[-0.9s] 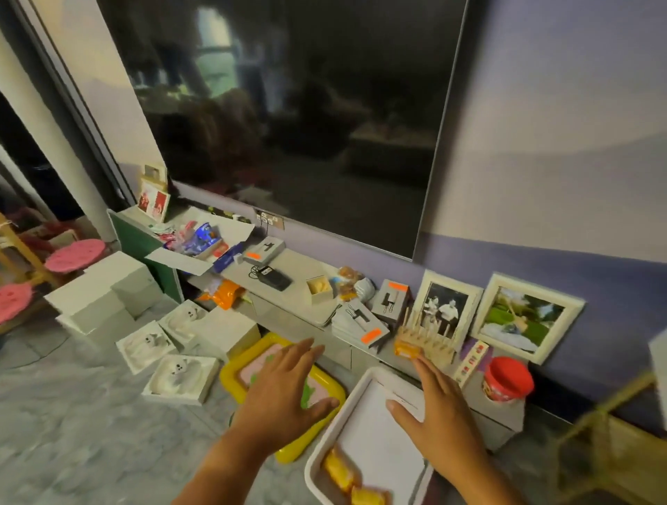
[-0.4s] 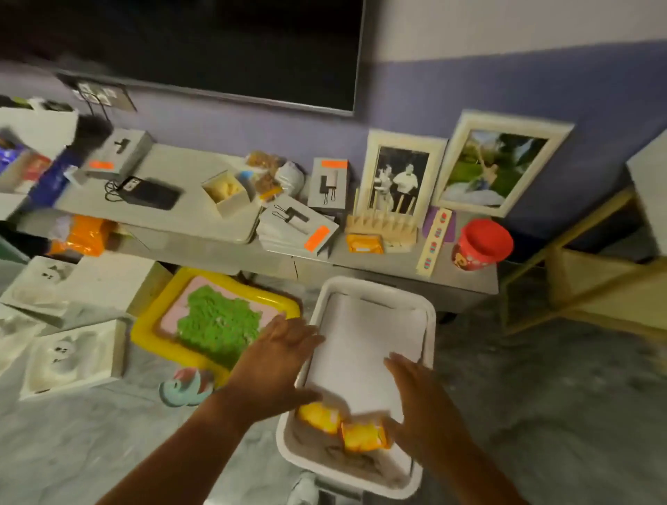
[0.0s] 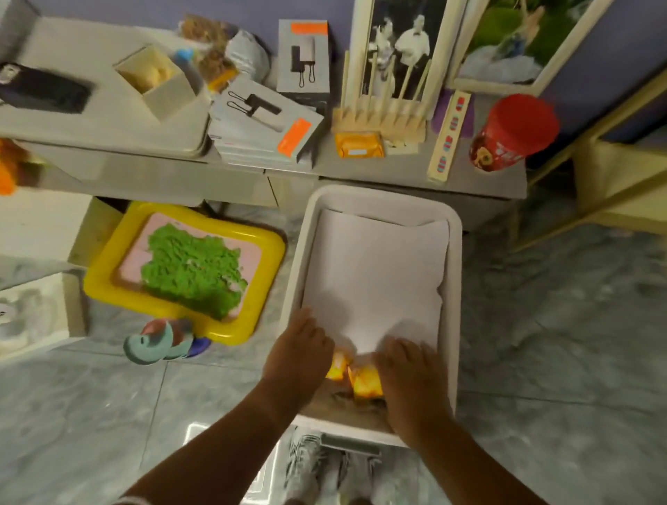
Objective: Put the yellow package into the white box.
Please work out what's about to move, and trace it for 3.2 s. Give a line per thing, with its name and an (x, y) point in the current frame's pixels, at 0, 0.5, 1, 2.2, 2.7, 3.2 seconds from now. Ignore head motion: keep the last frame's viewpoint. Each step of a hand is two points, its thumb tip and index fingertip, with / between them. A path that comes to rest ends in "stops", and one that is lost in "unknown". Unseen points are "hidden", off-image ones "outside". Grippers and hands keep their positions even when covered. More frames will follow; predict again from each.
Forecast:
yellow snack package: (335, 365) (548, 141) hidden outside outside outside
yellow snack package: (367, 380) outside hidden outside outside outside
left hand: (302, 364)/(310, 360) (498, 217)/(576, 95) unknown
right hand: (397, 415)/(384, 378) (658, 308)/outside unknown

